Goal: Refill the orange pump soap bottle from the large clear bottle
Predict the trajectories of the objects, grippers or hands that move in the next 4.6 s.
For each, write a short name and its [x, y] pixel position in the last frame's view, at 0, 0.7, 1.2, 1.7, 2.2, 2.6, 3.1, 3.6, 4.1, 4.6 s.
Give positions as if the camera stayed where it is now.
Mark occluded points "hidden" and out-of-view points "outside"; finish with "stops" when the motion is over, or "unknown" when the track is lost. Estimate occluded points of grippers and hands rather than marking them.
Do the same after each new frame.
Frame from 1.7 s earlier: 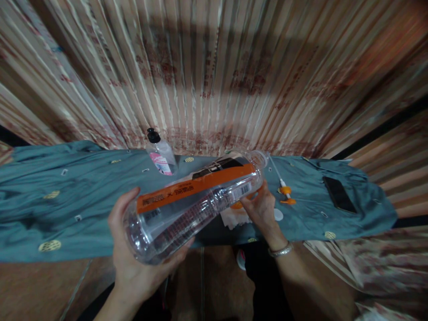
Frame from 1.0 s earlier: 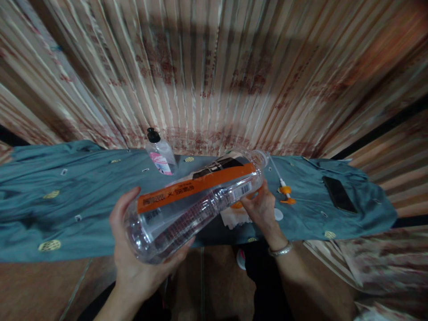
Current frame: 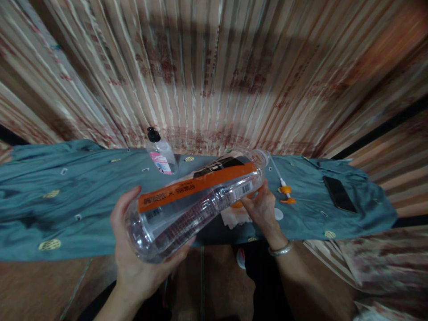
large clear bottle with orange label: [194, 204] [194, 204] [195, 203] [195, 203] [196, 202] [198, 200] [199, 198] stops

